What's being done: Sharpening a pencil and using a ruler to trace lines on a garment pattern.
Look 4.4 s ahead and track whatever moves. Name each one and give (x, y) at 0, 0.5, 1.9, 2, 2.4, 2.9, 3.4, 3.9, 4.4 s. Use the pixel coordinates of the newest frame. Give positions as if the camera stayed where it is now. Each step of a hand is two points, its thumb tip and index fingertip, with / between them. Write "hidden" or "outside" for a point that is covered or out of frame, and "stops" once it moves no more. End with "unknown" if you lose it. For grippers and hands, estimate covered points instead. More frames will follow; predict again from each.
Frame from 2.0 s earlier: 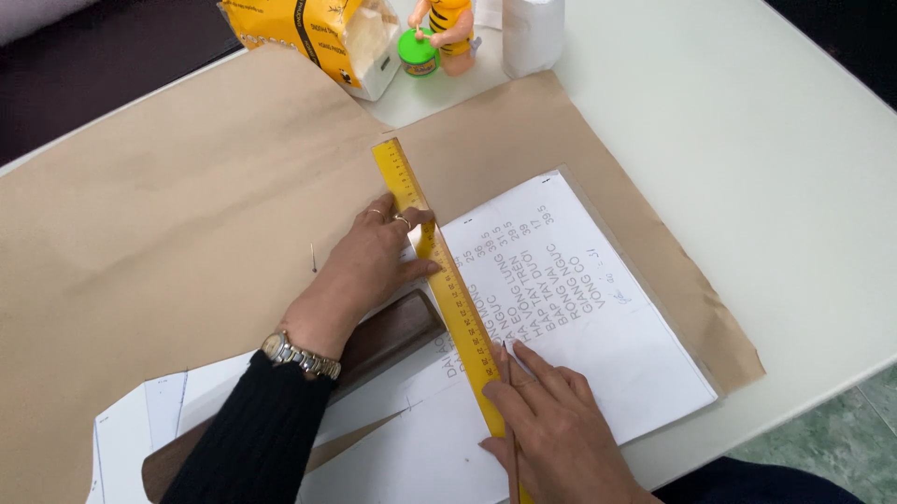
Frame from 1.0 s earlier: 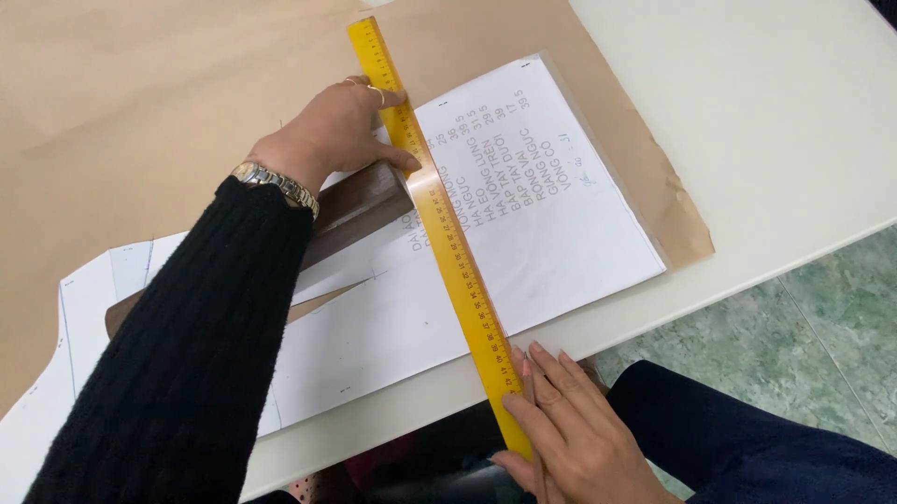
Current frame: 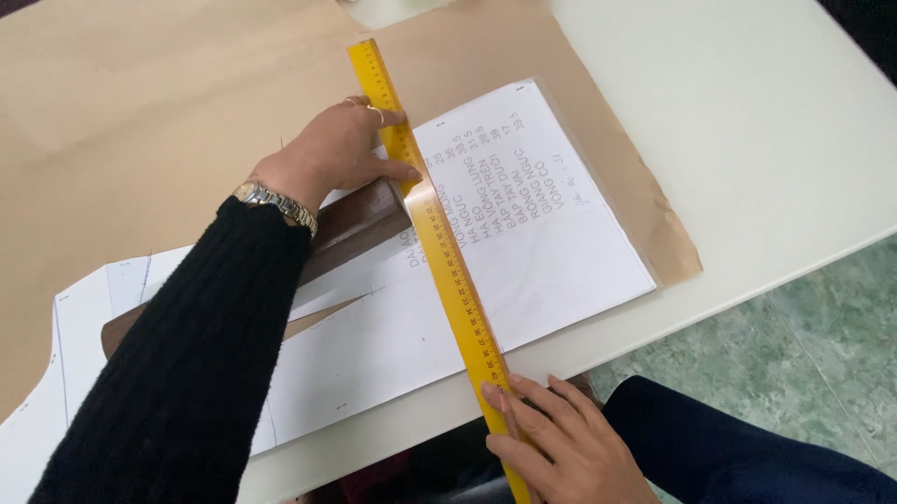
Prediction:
yellow ruler: (443, 259) (437, 247) (508, 202) (563, 165) (598, 134) (592, 132) (608, 120) (566, 158) (581, 161)
brown wooden pencil: (519, 448) (749, 270) (703, 303) (777, 266) (784, 241) (756, 234) (778, 238) (755, 305) (584, 349)
left hand: (418, 179)/(401, 117) (465, 382)/(458, 309) (484, 389)/(459, 311) (478, 370)/(463, 313) (476, 358)/(462, 332) (477, 360)/(465, 339) (471, 349)/(464, 339) (466, 354)/(469, 335) (462, 356)/(470, 337)
right hand: (499, 454)/(496, 439) (710, 246)/(692, 242) (642, 315)/(632, 298) (711, 271)/(700, 264) (740, 236)/(729, 236) (685, 255)/(706, 224) (742, 224)/(737, 222) (687, 283)/(656, 265) (544, 350)/(534, 344)

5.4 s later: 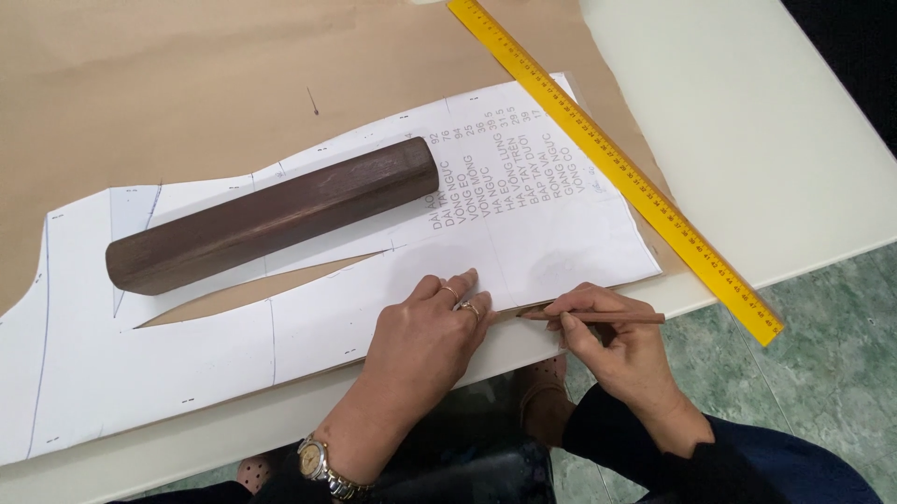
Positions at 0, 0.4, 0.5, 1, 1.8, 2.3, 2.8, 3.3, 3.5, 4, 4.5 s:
brown wooden pencil: (593, 316) (595, 316) (594, 317) (605, 318) (629, 270) (662, 149) (291, 169) (293, 169) (288, 169) (290, 172) (389, 154)
long dark wooden block: (276, 216) (276, 216) (276, 216) (276, 216) (276, 216) (276, 216) (276, 213) (282, 213) (279, 214) (288, 214) (386, 192)
left hand: (481, 315)/(484, 301) (483, 316)/(485, 302) (481, 316)/(485, 302) (480, 316)/(475, 308) (305, 395)/(298, 353) (306, 350)/(312, 312) (339, 343)/(322, 296) (335, 351)/(322, 299) (336, 350)/(319, 303) stops
right hand: (559, 311)/(546, 312) (561, 313)/(549, 314) (560, 312)/(548, 313) (572, 315)/(559, 321) (599, 259)/(583, 232) (621, 167)/(610, 153) (299, 249)/(266, 192) (299, 243)/(268, 191) (296, 244)/(268, 192) (303, 245)/(271, 194) (379, 227)/(368, 171)

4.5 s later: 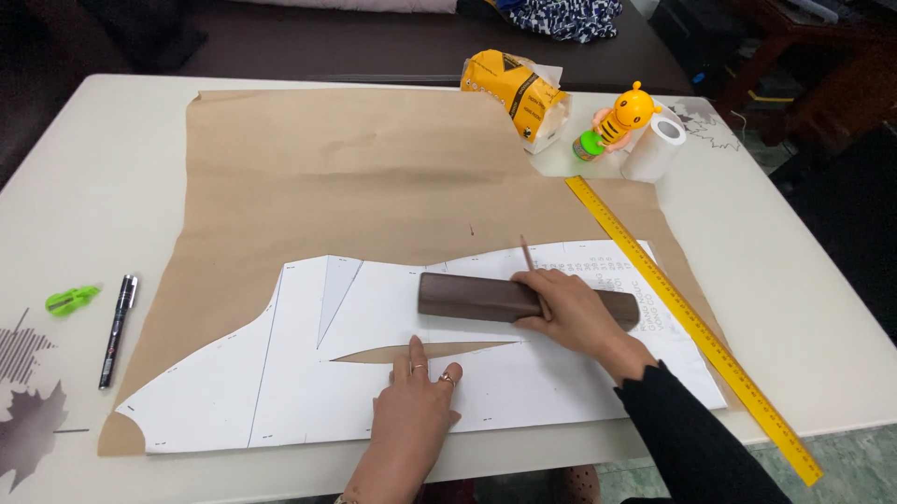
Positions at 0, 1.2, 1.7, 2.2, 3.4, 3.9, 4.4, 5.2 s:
yellow ruler: (669, 295) (675, 308) (685, 272) (393, 292) (412, 339) (421, 359) (419, 375) (420, 371)
brown wooden pencil: (534, 276) (751, 322) (780, 320) (473, 333) (499, 213) (534, 348) (466, 470) (435, 484)
long dark wooden block: (528, 301) (575, 311) stops
left hand: (451, 414)/(445, 377) (448, 411)/(442, 369) (450, 412)/(444, 371) (414, 304)/(400, 300) (414, 312)/(407, 327) (425, 335)/(414, 349) (414, 343)/(398, 307) (432, 356)/(419, 304)
right hand: (515, 325)/(514, 283) (705, 356)/(717, 342) (748, 339)/(750, 348) (464, 365)/(455, 370) (481, 219)/(467, 226) (514, 346)/(494, 334) outside/(443, 475) outside/(407, 485)

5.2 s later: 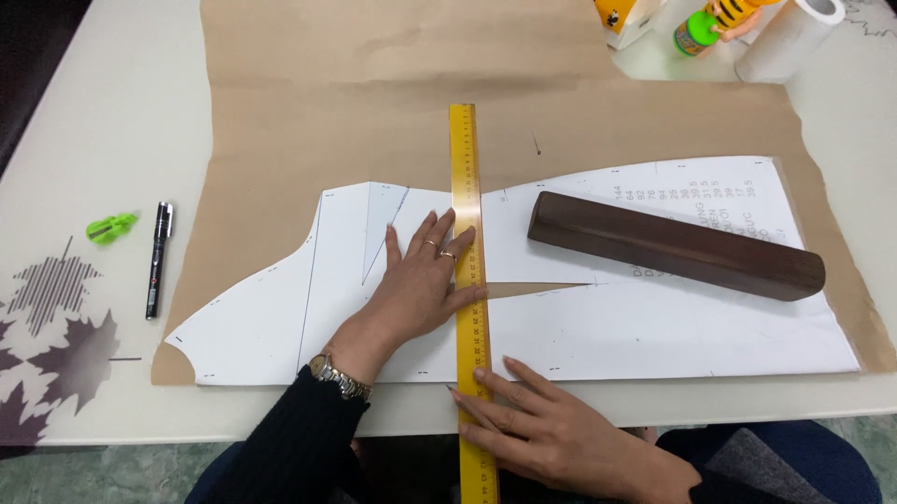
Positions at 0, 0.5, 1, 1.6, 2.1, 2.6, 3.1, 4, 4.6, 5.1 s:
brown wooden pencil: (491, 427) (482, 400) (475, 395) (471, 397) (461, 399) (483, 392) (467, 390) (471, 385) (474, 418) (468, 417)
left hand: (486, 289)/(471, 231) (482, 285)/(465, 224) (477, 283)/(464, 222) (475, 287)/(465, 225) (474, 281)/(487, 244) stops
right hand: (486, 457)/(460, 427) (476, 438)/(453, 406) (470, 436)/(453, 404) (466, 432)/(454, 405) (466, 434)/(442, 409) (493, 457)/(465, 411) (473, 418)/(450, 400) (475, 414)/(455, 398) (476, 441)/(461, 429) (474, 434)/(462, 430)

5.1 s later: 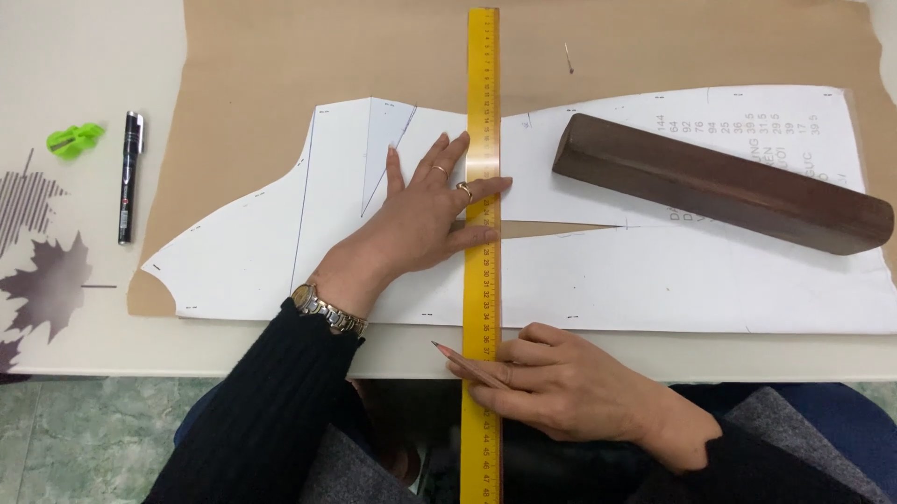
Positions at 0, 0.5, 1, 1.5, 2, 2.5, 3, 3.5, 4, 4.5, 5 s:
brown wooden pencil: (484, 375) (484, 377) (583, 270) (608, 241) (633, 217) (616, 237) (617, 240) (541, 332) (498, 363) (499, 362) (570, 299)
left hand: (495, 231)/(510, 187) (498, 234)/(511, 188) (500, 238)/(511, 189) (498, 236)/(512, 190) (497, 235)/(510, 187) (501, 236)/(513, 190) (501, 240)/(504, 190) (501, 258)/(509, 188) (503, 260)/(513, 188) (503, 261)/(513, 187) (506, 266)/(498, 163)
right hand: (490, 394)/(477, 389) (491, 403)/(474, 389) (573, 305)/(539, 272) (588, 254)/(557, 222) (613, 232)/(595, 184) (600, 247)/(574, 216) (596, 244)/(564, 219) (534, 353)/(501, 341) (508, 379)/(478, 377) (507, 379)/(476, 374) (557, 315)/(525, 278)

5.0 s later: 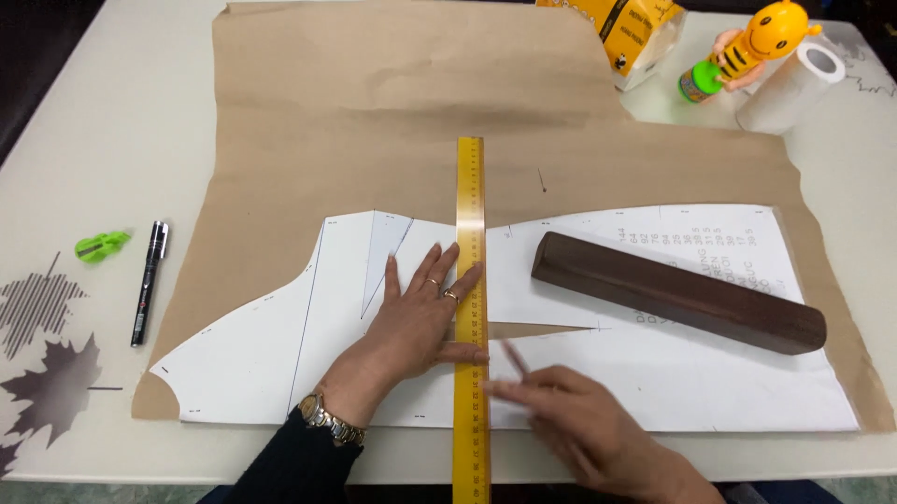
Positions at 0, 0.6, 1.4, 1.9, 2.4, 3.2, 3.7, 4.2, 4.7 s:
brown wooden pencil: (544, 402) (528, 196) (522, 205) (522, 207) (521, 208) (521, 208) (556, 261) (537, 334) (532, 337)
left hand: (489, 360)/(480, 265) (485, 355)/(475, 266) (486, 352)/(483, 272) (486, 349)/(484, 274) (480, 338)/(480, 268) (484, 341)/(481, 270) (484, 337)/(481, 269) (484, 351)/(482, 263) (487, 351)/(484, 264)
right hand: (533, 416)/(503, 382) (509, 188)/(503, 198) (504, 201)/(497, 205) (504, 204)/(497, 205) (502, 205)/(495, 206) (503, 209)/(494, 205) (530, 257)/(515, 249) (518, 333)/(501, 315) (515, 332)/(499, 312)

